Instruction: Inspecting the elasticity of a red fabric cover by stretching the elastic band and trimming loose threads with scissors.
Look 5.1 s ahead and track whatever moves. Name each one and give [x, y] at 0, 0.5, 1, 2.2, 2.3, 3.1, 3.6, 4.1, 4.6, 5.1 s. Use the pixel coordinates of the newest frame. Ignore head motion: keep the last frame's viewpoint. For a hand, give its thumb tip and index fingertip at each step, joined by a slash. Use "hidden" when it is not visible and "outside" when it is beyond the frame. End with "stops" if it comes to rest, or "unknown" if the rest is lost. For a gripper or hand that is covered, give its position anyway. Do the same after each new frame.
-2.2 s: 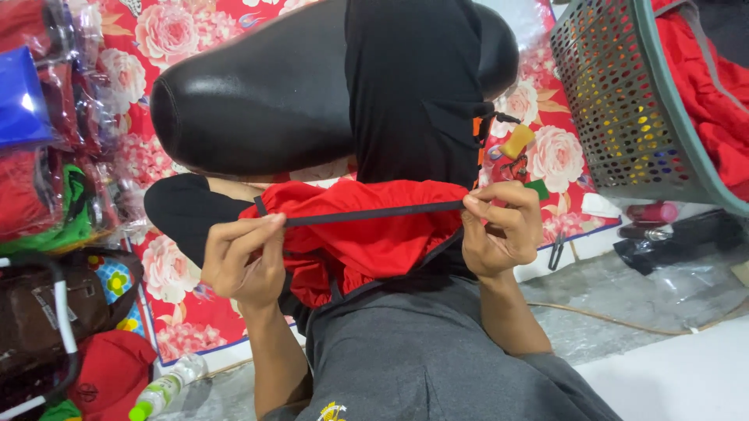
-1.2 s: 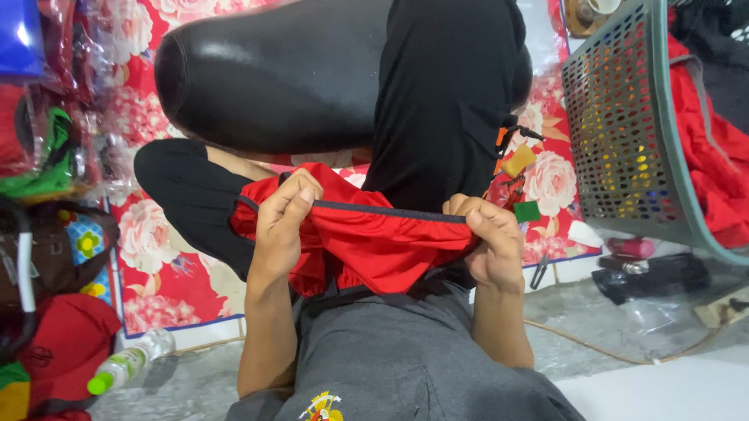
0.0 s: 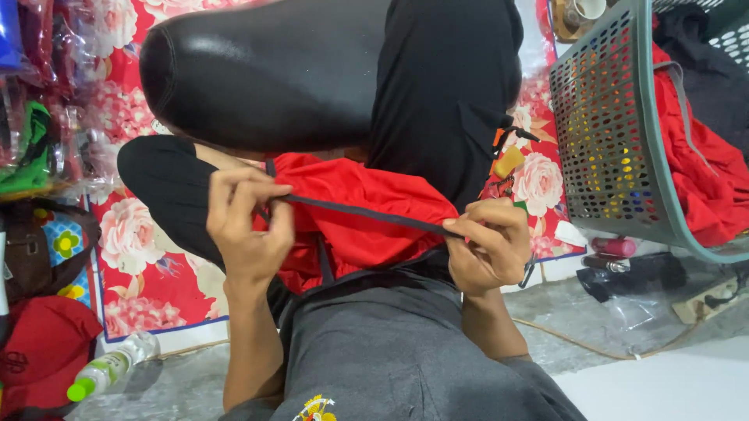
red fabric cover with black elastic band: [357, 219] [362, 213] [395, 211] [364, 216] [366, 214] [368, 208] [370, 202] [370, 192] [341, 221] [381, 225]
left hand: [275, 195]/[286, 182] [349, 193]/[352, 203] [307, 232]/[309, 244] [317, 203]/[325, 222] [317, 195]/[324, 215] [308, 193]/[322, 198] [344, 222]/[327, 213] [366, 203]/[366, 209] [167, 297]/[156, 323] [266, 228]/[257, 239]
right hand: [441, 207]/[449, 224] [421, 208]/[429, 223] [536, 235]/[530, 241] [460, 203]/[453, 228] [467, 199]/[460, 225] [449, 214]/[449, 220] [476, 203]/[480, 228] [434, 192]/[440, 214] [463, 221]/[458, 217] [484, 204]/[489, 207]

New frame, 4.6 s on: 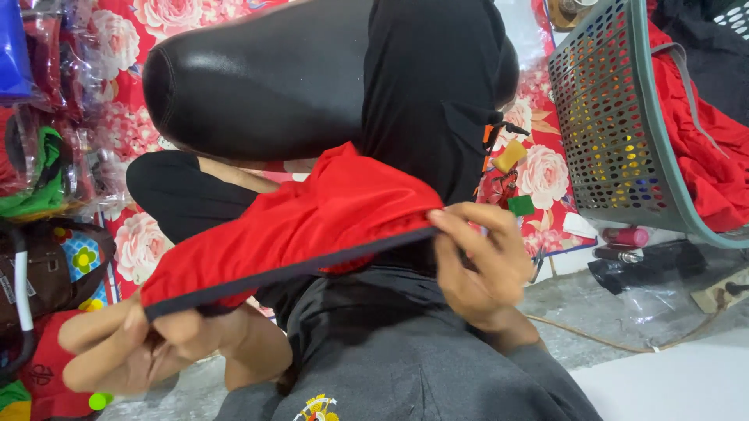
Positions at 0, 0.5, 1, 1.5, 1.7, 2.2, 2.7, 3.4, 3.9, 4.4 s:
red fabric cover with black elastic band: [322, 225] [365, 227] [368, 223] [374, 222] [374, 223] [374, 233] [371, 240] [365, 236] [386, 228] [376, 223]
left hand: [155, 305]/[146, 331] [255, 235]/[246, 246] [262, 219]/[261, 224] [268, 216]/[267, 221] [272, 214]/[271, 218] [284, 232]/[295, 256] [272, 202]/[284, 225] [238, 228]/[269, 226] [382, 267]/[344, 223] [315, 182]/[328, 188]
right hand: [448, 219]/[440, 215] [467, 200]/[471, 203] [466, 198]/[465, 217] [488, 196]/[481, 217] [472, 189]/[472, 208] [481, 221]/[474, 245] [464, 185]/[459, 205] [474, 188]/[465, 199] [471, 198]/[485, 221] [424, 233]/[423, 212]

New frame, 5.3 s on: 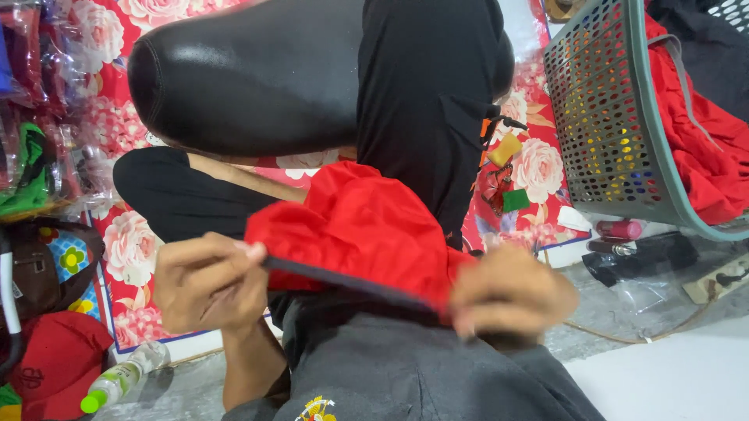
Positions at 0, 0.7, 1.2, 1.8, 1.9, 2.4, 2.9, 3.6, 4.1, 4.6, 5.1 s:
red fabric cover with black elastic band: [363, 240] [372, 229] [374, 229] [394, 237] [395, 237] [384, 242] [382, 241] [379, 239] [392, 232] [369, 227] [367, 224]
left hand: [259, 235]/[257, 252] [257, 213]/[269, 227] [257, 208]/[271, 221] [365, 216]/[370, 192] [380, 217]/[375, 192] [347, 195]/[349, 229] [346, 188]/[364, 215] [332, 200]/[346, 202] [377, 218]/[381, 214] [301, 211]/[311, 222] [269, 213]/[276, 224]
right hand: [458, 321]/[450, 309] [500, 216]/[493, 229] [494, 202]/[489, 216] [437, 211]/[440, 210] [436, 212]/[438, 212] [433, 203]/[434, 221] [428, 203]/[431, 220] [423, 234]/[423, 217] [451, 207]/[459, 222] [457, 197]/[444, 204] [487, 191]/[482, 205]

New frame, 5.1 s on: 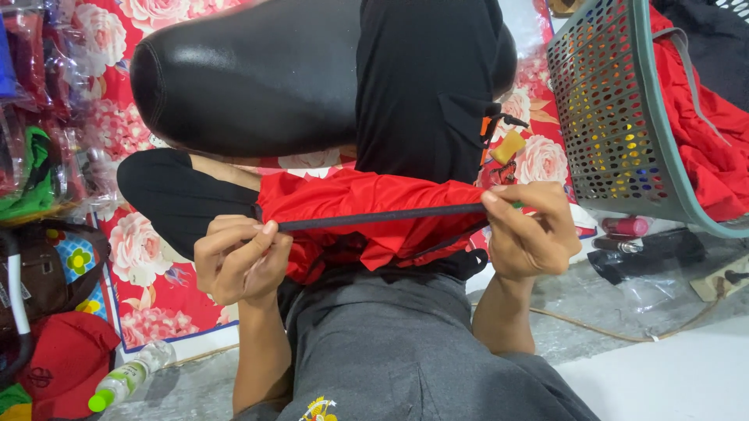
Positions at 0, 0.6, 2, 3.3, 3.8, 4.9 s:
red fabric cover with black elastic band: [365, 222] [372, 226] [345, 218] [346, 224] stops
left hand: [268, 212]/[275, 224] [317, 216]/[328, 215] [379, 211]/[373, 206] [392, 209]/[382, 198] [393, 202]/[383, 197] [398, 206]/[387, 197]
right hand: [486, 189]/[482, 202] [452, 202]/[452, 201] [405, 231]/[383, 205] [400, 209]/[421, 199] [406, 205]/[406, 197] [425, 193]/[420, 190]

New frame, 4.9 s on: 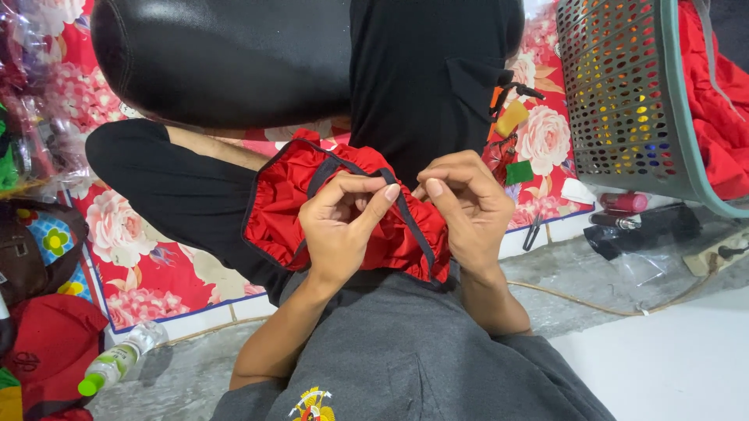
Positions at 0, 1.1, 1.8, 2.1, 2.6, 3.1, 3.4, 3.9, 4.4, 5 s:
red fabric cover with black elastic band: [339, 213] [348, 210] [391, 212] [387, 215] [382, 215] [363, 203] [337, 204] [306, 213] [308, 226] [350, 219]
pink-handled scissors: hidden hidden hidden hidden hidden hidden hidden hidden [488, 155] [450, 191]
left hand: [397, 191]/[385, 181] [396, 188]/[386, 178] [394, 178]/[380, 173] [377, 177]/[364, 173] [378, 172]/[365, 169] [381, 161]/[370, 160] [368, 157]/[360, 150] [381, 156]/[369, 146] [399, 143]/[383, 131] [383, 121]/[372, 115]
right hand: [427, 178]/[422, 175] [567, 158]/[529, 151] [496, 178]/[495, 173] [441, 173]/[444, 154] [463, 137]/[465, 146] [481, 183]/[485, 181] [476, 172]/[480, 174] [457, 149]/[454, 161] [475, 171]/[479, 158] [441, 238]/[461, 216]

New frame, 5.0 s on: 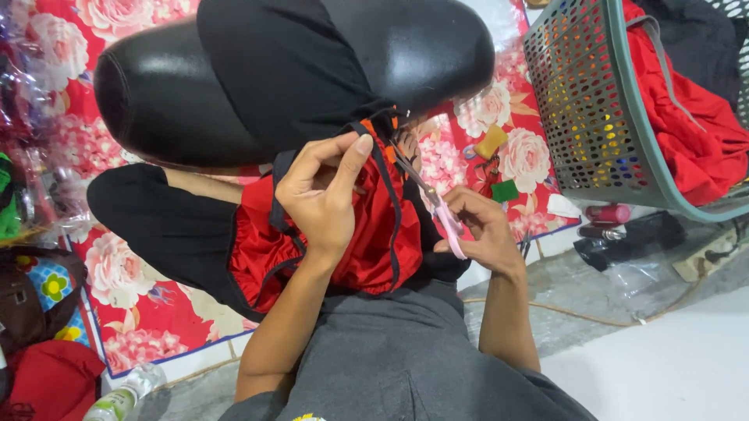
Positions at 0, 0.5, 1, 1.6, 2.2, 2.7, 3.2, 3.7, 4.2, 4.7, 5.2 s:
right hand: [429, 248]/[447, 226] [417, 241]/[441, 225] [415, 238]/[440, 226] [412, 238]/[439, 227] [414, 237]/[439, 225] [413, 235]/[436, 225] [412, 235]/[435, 225] [412, 235]/[435, 225] [413, 236]/[437, 226] [416, 236]/[439, 226] [417, 229]/[440, 224]

